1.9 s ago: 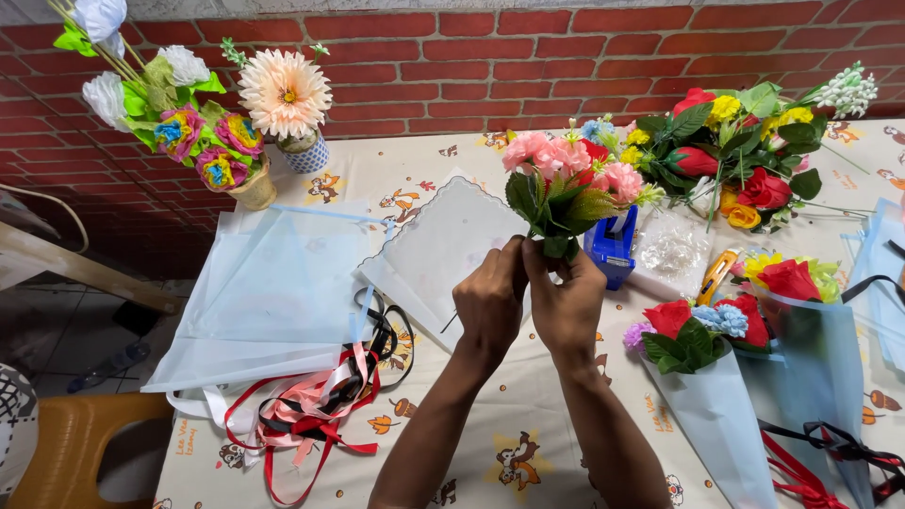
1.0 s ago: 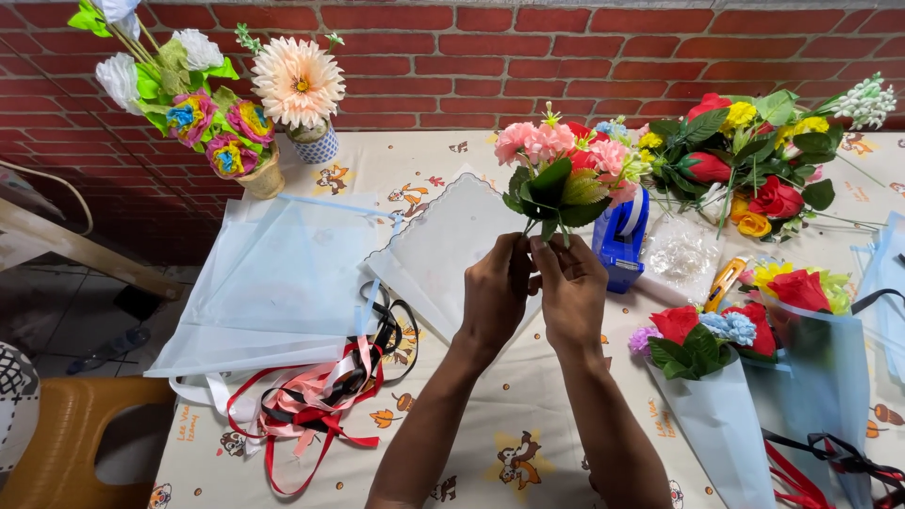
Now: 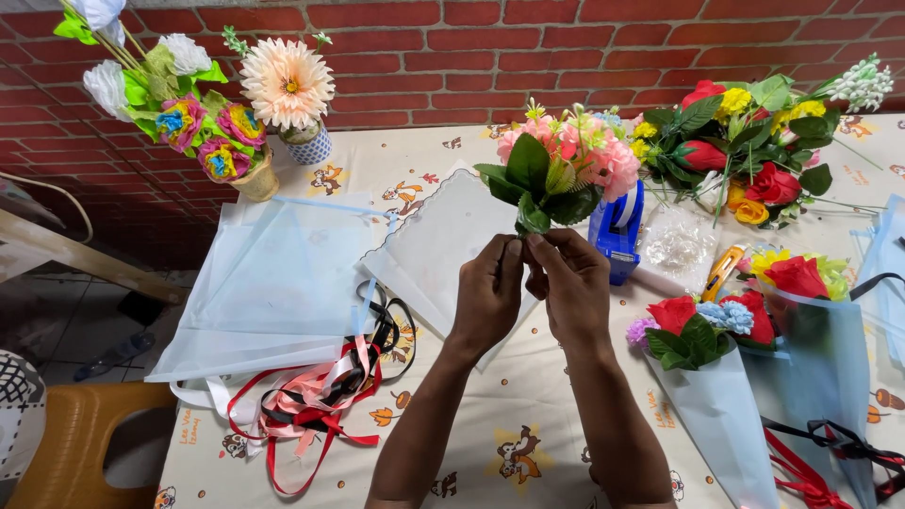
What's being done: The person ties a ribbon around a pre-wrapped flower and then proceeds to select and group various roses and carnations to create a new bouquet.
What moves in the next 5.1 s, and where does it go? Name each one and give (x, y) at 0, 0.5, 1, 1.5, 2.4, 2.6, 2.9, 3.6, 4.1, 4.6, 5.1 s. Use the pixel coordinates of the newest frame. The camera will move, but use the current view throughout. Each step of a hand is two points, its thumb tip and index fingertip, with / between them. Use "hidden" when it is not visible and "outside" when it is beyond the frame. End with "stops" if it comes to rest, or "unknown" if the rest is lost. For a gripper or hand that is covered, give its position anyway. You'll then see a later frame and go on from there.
bouquet of red rose and pink carnations: (557, 178) (572, 199) (579, 221) (575, 196) (558, 211) (548, 209) (555, 196) (557, 190) (547, 190) (562, 185) (552, 186)
left hand: (515, 245)/(532, 256) (532, 266)/(534, 305) (538, 301)/(525, 325) (543, 266)/(553, 296) (542, 286)/(531, 309) (542, 288)/(528, 305) (546, 280)/(545, 299) (543, 277)/(545, 270) (541, 276)/(547, 270) (547, 292)/(537, 276) (542, 282)/(530, 277)
right hand: (527, 245)/(522, 248) (544, 263)/(541, 262) (546, 296)/(543, 276) (558, 254)/(557, 265) (547, 274)/(558, 271) (549, 266)/(552, 274) (543, 256)/(549, 279) (556, 239)/(546, 249) (538, 243)/(537, 244) (542, 245)/(543, 244) (533, 245)/(539, 246)

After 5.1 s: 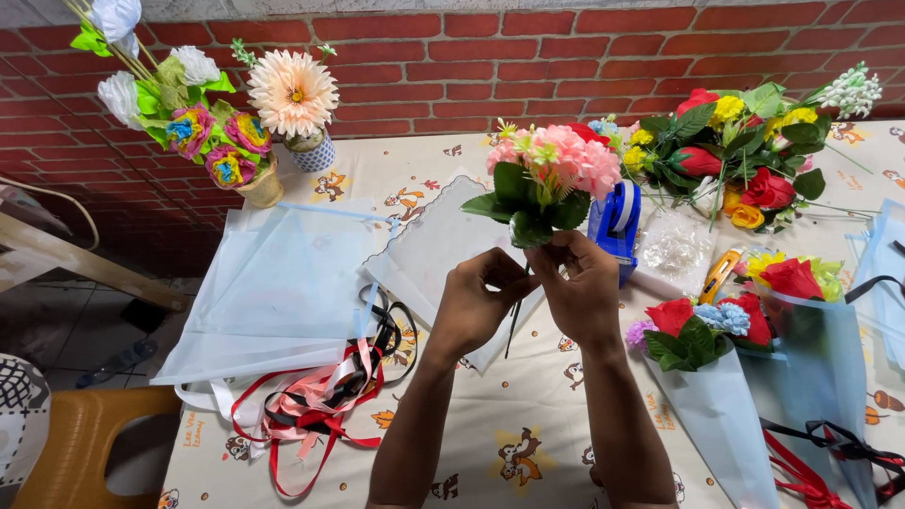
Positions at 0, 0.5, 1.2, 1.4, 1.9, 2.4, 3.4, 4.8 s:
bouquet of red rose and pink carnations: (546, 189) (549, 183) (554, 178) (552, 173) (566, 162) (609, 154) (613, 138) (553, 111)
left hand: (537, 283)/(526, 278) (540, 289)/(532, 276) (536, 284)/(530, 273) (537, 282)/(533, 270) (542, 290)/(544, 284) (539, 273)/(550, 280) (531, 261)/(539, 284) (495, 250)/(514, 265)
right hand: (528, 247)/(534, 248) (533, 248)/(542, 245) (535, 253)/(538, 244) (529, 262)/(527, 258) (537, 249)/(535, 244) (543, 250)/(546, 241) (565, 234)/(554, 233) (626, 264)/(626, 270)

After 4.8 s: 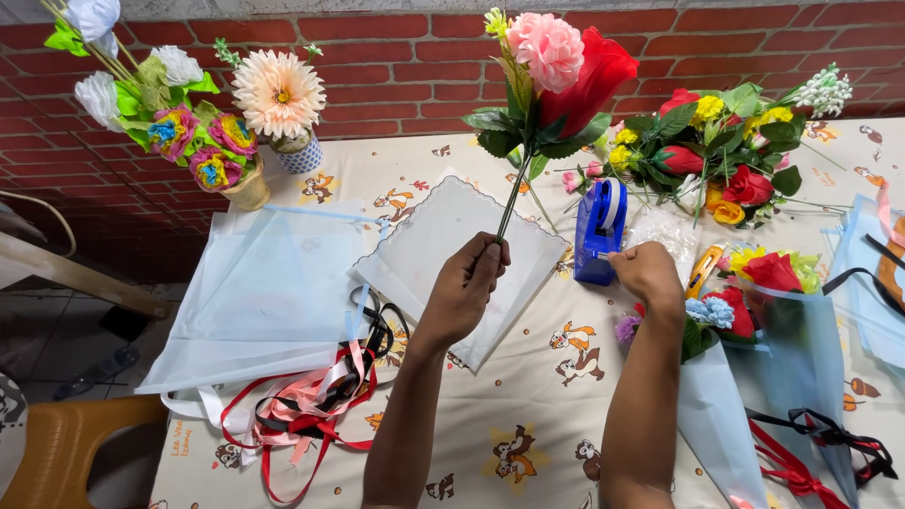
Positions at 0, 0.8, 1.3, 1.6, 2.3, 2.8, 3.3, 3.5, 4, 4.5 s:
bouquet of red rose and pink carnations: (546, 107) (546, 108) (545, 105) (572, 110) (615, 134) (619, 136) (618, 125) (622, 125) (628, 129) (635, 142)
left hand: (490, 246)/(510, 261) (490, 246)/(508, 263) (486, 241)/(506, 261) (497, 244)/(513, 263) (516, 259)/(528, 275) (519, 259)/(531, 277) (523, 256)/(535, 275) (526, 259)/(538, 277) (524, 259)/(539, 274) (526, 267)/(529, 252)
right hand: (616, 259)/(615, 266) (614, 270)/(618, 270) (619, 271)/(620, 268) (592, 251)/(584, 245) (541, 251)/(555, 237) (538, 251)/(553, 239) (537, 243)/(539, 229) (539, 244)/(534, 232) (542, 248)/(536, 235) (542, 249)/(537, 241)

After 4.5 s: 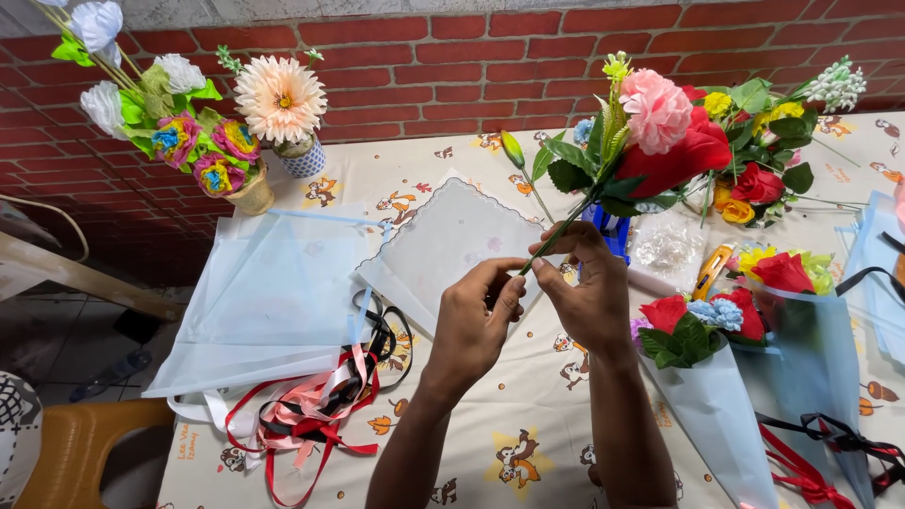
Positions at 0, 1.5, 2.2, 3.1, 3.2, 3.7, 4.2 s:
bouquet of red rose and pink carnations: (631, 150) (652, 161) (657, 160) (630, 150) (626, 151) (586, 143) (610, 145)
left hand: (519, 279)/(523, 263) (522, 279)/(528, 267) (521, 279)/(530, 270) (530, 283)/(537, 269) (530, 284)/(535, 268) (537, 284)/(536, 284) (543, 281)/(545, 284)
right hand: (537, 259)/(532, 252) (531, 273)/(532, 257) (538, 275)/(532, 257) (542, 268)/(542, 260) (544, 268)/(544, 260) (545, 272)/(541, 263) (551, 274)/(540, 262)

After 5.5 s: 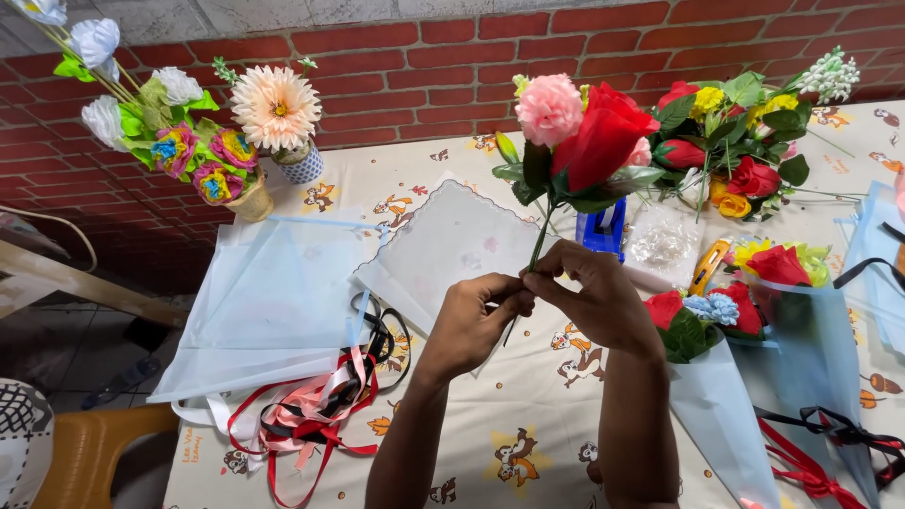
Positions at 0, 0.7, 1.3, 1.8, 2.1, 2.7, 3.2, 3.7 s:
bouquet of red rose and pink carnations: (574, 156) (566, 167) (521, 167) (525, 150) (534, 157) (436, 191) (464, 193) (511, 151)
left hand: (530, 296)/(533, 295) (523, 308)/(530, 319) (521, 292)/(522, 288) (516, 288)/(518, 282) (513, 282)/(515, 276) (483, 253)/(479, 240) (477, 259)/(480, 252) (459, 255)/(473, 241)
right hand: (528, 284)/(531, 290) (516, 294)/(512, 297) (519, 282)/(518, 277) (506, 274)/(502, 270) (512, 272)/(510, 265) (482, 281)/(489, 277) (474, 297)/(480, 288) (505, 264)/(510, 259)

